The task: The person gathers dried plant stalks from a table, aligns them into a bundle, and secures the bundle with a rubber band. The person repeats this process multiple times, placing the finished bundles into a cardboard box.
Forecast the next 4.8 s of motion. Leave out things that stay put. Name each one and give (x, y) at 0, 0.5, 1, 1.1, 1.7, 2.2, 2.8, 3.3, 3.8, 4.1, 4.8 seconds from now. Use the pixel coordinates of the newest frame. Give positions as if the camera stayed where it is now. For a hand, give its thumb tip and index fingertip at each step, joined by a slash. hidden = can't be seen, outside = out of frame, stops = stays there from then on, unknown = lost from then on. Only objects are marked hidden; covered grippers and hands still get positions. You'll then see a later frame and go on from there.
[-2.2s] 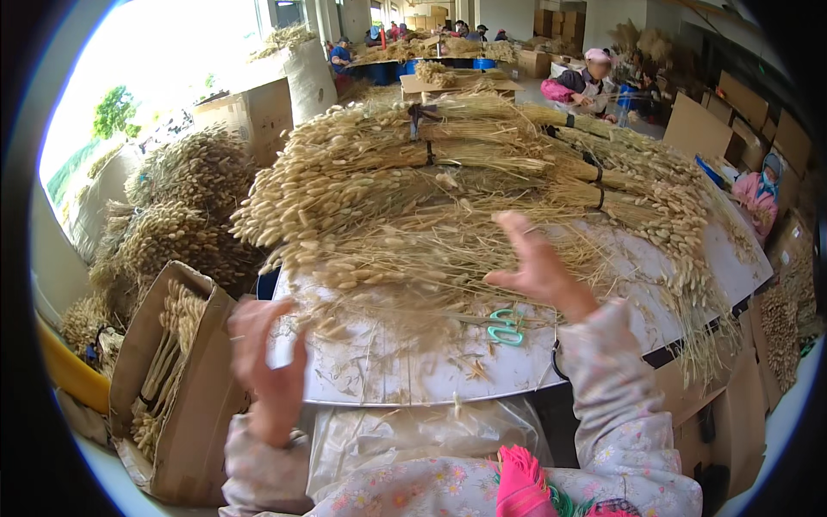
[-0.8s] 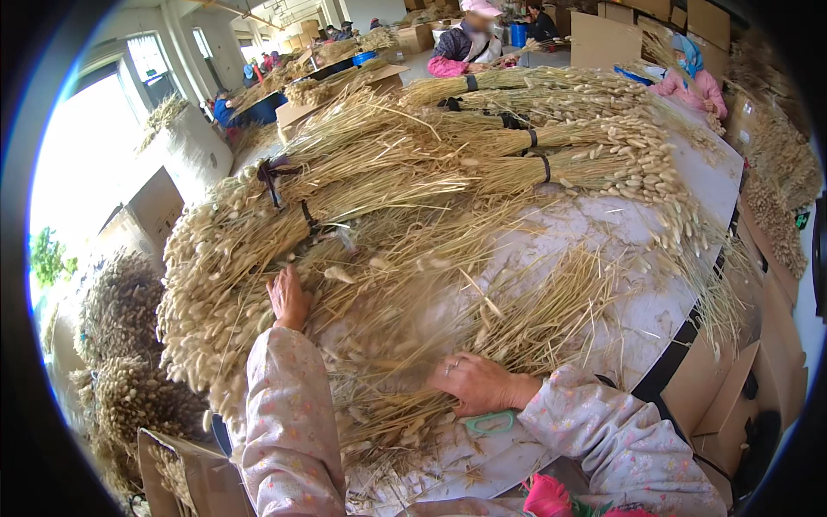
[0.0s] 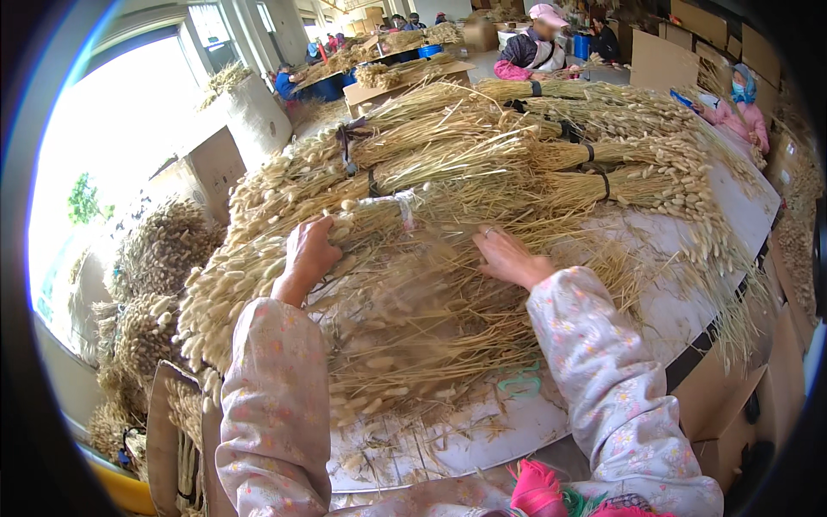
large bundle of greenish bunny-tail stalks: (375, 226) (373, 251) (325, 234) (312, 221) (437, 296) (444, 328) (442, 331) (457, 325) (461, 322) (464, 315) (455, 315)
long pale cloth tie strip: (407, 213) (415, 242) (352, 224) (332, 216) (501, 274) (507, 309) (511, 317) (508, 318) (506, 319) (505, 319) (517, 361)
short white cloth tie strip: (388, 199) (394, 225) (350, 199) (332, 188) (502, 261) (510, 310) (516, 327) (545, 296) (520, 294) (520, 294) (513, 284)
left hand: (336, 250)/(333, 230) (320, 277)/(328, 257) (257, 273)/(254, 230) (228, 275)/(231, 230) (404, 332)/(408, 303) (423, 365)/(426, 334) (476, 350)/(460, 296) (469, 346)/(458, 307) (469, 346)/(458, 310) (463, 338)/(453, 303) (449, 326)/(448, 310)
right hand: (474, 269)/(476, 241) (470, 329)/(467, 315) (450, 287)/(453, 258) (444, 278)/(451, 253) (595, 285)/(576, 290) (513, 303)/(508, 287) (521, 322)/(529, 316) (572, 266)/(577, 267) (515, 317)/(516, 315) (526, 352)/(528, 352) (523, 281)/(522, 273)

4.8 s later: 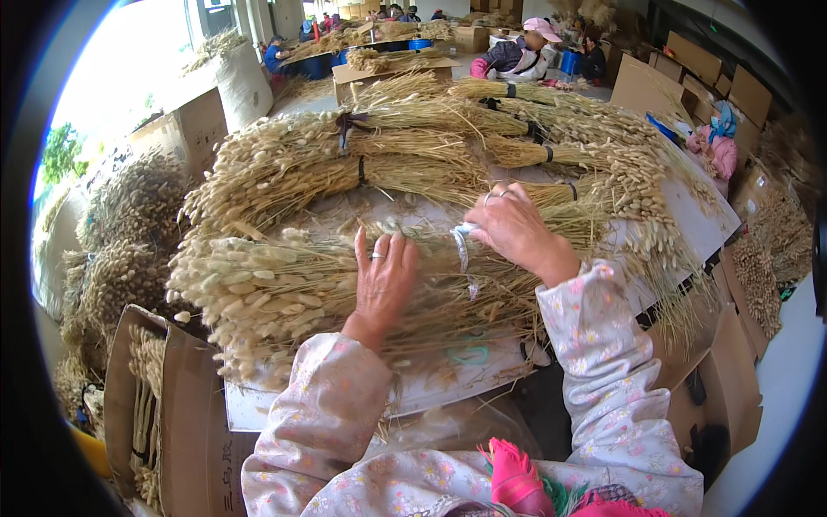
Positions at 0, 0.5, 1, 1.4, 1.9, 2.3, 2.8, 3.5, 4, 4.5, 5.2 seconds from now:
large bundle of greenish bunny-tail stalks: (413, 269) (415, 280) (411, 243) (397, 255) (386, 210) (376, 198) (395, 217) (412, 260) (412, 254) (383, 259) (347, 263)
long pale cloth tie strip: (463, 255) (463, 255) (462, 219) (431, 239) (430, 203) (413, 188) (440, 206) (461, 260) (462, 237) (619, 290) (231, 497)
short white cloth tie strip: (467, 231) (461, 242) (454, 255) (447, 267) (447, 267) (436, 252) (445, 275) (510, 170) hidden hidden hidden
left hand: (409, 264)/(410, 248) (411, 279)/(410, 268) (408, 254)/(405, 223) (380, 249)/(385, 234) (387, 234)/(372, 185) (377, 218)/(360, 188) (406, 240)/(388, 199) (404, 259)/(428, 235) (408, 250)/(423, 227) (417, 254)/(426, 210) (151, 487)/(161, 485)
right hand: (474, 230)/(474, 224) (498, 188)/(498, 189) (472, 235)/(477, 236) (477, 254)/(471, 250) (448, 236)/(453, 236) (442, 292)/(439, 290) (444, 231)/(451, 223) (565, 109)/(555, 107) (465, 246)/(469, 245) (712, 235)/(705, 218) (394, 333)/(392, 323)

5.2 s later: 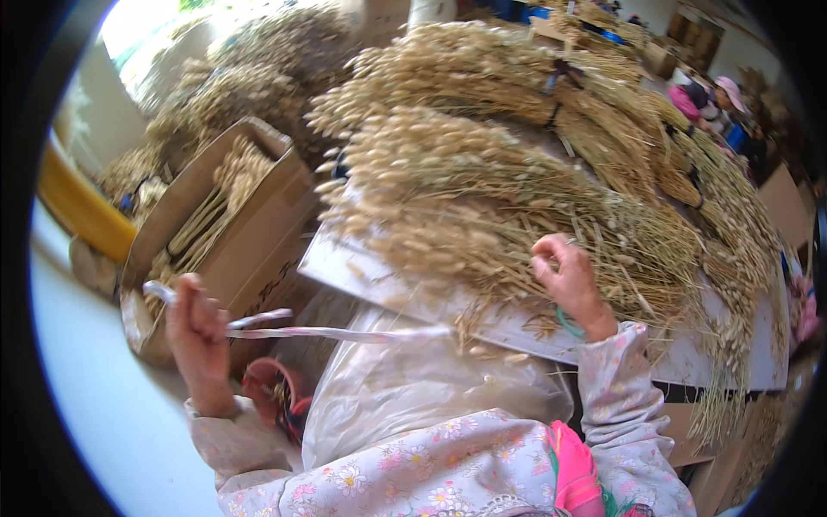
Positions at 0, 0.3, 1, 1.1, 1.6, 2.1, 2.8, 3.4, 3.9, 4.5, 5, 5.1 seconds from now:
large bundle of greenish bunny-tail stalks: (510, 187) (510, 187) (510, 187) (510, 187) (502, 188) (510, 156) (510, 184) stops
long pale cloth tie strip: (265, 332) (181, 409) hidden hidden hidden hidden hidden hidden hidden hidden hidden hidden
small bunch of bunny-tail stalks: hidden hidden hidden hidden hidden hidden hidden (455, 262) (347, 298) (333, 292) (338, 324) (342, 325)
left hand: (176, 281)/(192, 284) (134, 377)/(143, 371) (312, 426)/(304, 416) (292, 407)/(284, 398) (392, 293)/(397, 280) (519, 290)/(522, 260) (513, 298)/(527, 279) (432, 305)/(429, 278) (371, 276)/(402, 272) (296, 262)/(304, 258) (310, 294)/(323, 299) (318, 296)/(333, 303)
right hand: (537, 261)/(538, 252) (530, 256)/(535, 249) (537, 250)/(540, 243) (555, 235)/(559, 222) (593, 213)/(597, 194) (631, 190)/(636, 165) (599, 212)/(597, 211) (485, 266)/(485, 259) (415, 316)/(413, 306) (585, 324)/(587, 324) (632, 344)/(633, 320) (588, 323)/(585, 303)

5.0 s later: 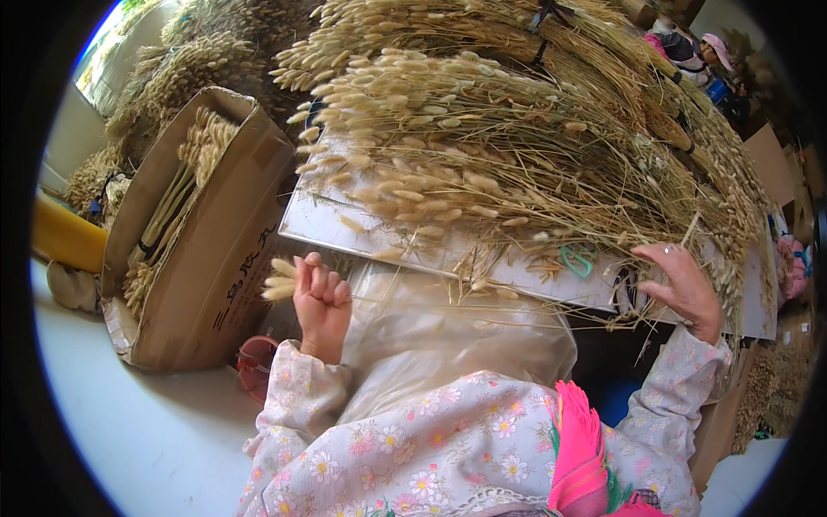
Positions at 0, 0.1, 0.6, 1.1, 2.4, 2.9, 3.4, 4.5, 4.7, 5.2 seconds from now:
small bunch of bunny-tail stalks: (329, 287) (335, 287) (336, 280) (331, 275) hidden (338, 273) (339, 264) (329, 271) (330, 272) (340, 280)
left hand: (295, 258)/(310, 262) (304, 260)/(322, 265) (310, 252)/(337, 253) (298, 245)/(322, 257) unknown
right hand: (644, 284)/(644, 259) (600, 262)/(595, 241) (441, 256)/(446, 253) (426, 298)/(435, 293) (557, 287)/(559, 284) (497, 176)/(503, 176) (460, 290)/(458, 283) (568, 294)/(567, 285) (569, 282)/(566, 267) (307, 271)/(312, 236)

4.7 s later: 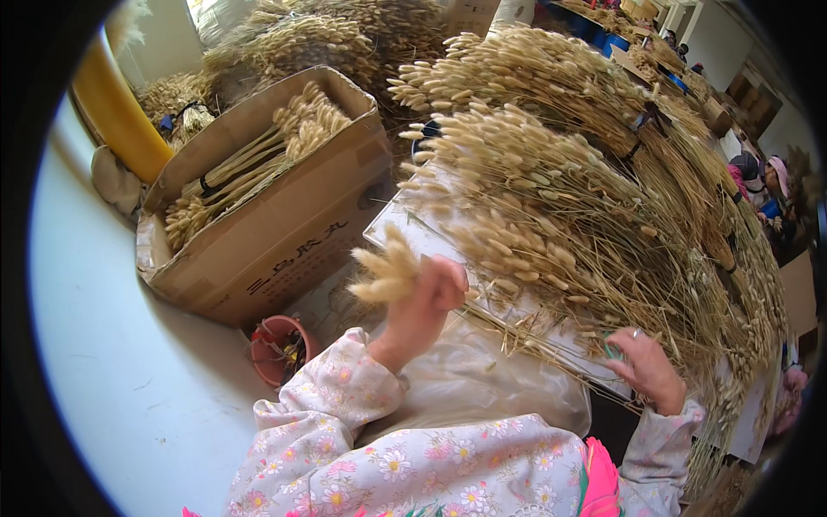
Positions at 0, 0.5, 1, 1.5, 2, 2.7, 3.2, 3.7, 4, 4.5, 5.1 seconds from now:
small bunch of bunny-tail stalks: (433, 291) (451, 302) (452, 312) (441, 296) (410, 291) (418, 310) (390, 302) (366, 291) (365, 282) (370, 282) (378, 284)
left hand: (425, 259)/(459, 290) (480, 280)/(491, 308) (486, 295)/(492, 302) (485, 266)/(496, 279) (394, 257)/(413, 275) (420, 282)/(427, 267) (367, 260)/(383, 254) (339, 248)/(354, 241) (336, 250)/(360, 234) (343, 243)/(359, 245) (360, 243)/(370, 246)
right hand: (608, 361)/(609, 349) (442, 286)/(446, 257) (435, 282)/(437, 260) (446, 302)/(452, 295) (509, 284)/(511, 273) (454, 289)/(454, 280) (525, 314)/(524, 311) (592, 322)/(592, 320) (516, 331)/(517, 326) (508, 330)/(511, 325) (548, 231)/(550, 227)

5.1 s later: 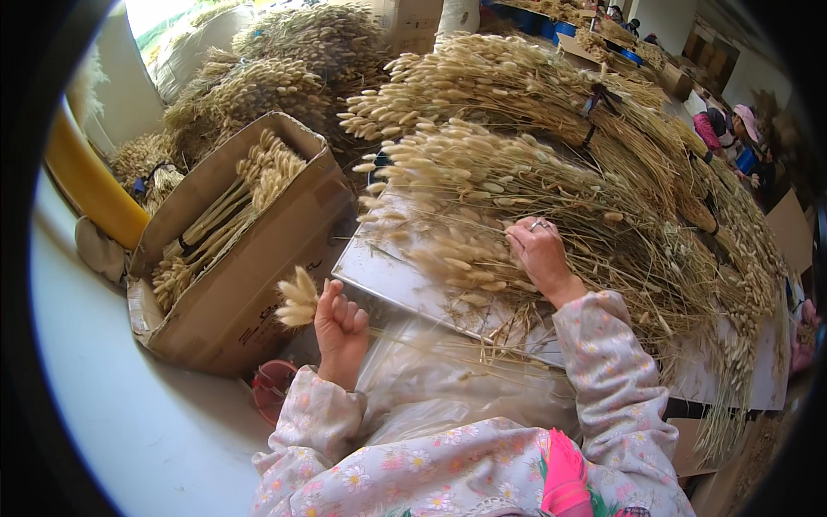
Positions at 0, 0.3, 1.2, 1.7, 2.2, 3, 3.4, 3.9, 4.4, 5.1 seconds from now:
small bunch of bunny-tail stalks: (349, 319) (355, 310) (354, 317) (368, 312) (367, 309) (370, 331) (374, 322) (356, 320) (347, 319) (351, 312)
left hand: (325, 284)/(335, 285) (337, 274)/(349, 262) (325, 276)/(335, 274) (354, 281)/(369, 278) (344, 277)/(368, 280) (367, 298)/(385, 321) (395, 297)/(408, 301) (364, 290)/(379, 288) (346, 285)/(359, 282) (383, 301)/(396, 303)
right hand: (508, 238)/(510, 233) (487, 310)/(481, 297) (596, 345)/(599, 341) (470, 349)/(465, 326) (474, 347)/(475, 341) (538, 268)/(546, 265) (521, 275)/(523, 275) (489, 340)/(496, 341) (563, 343)/(566, 334) (494, 347)/(494, 342)

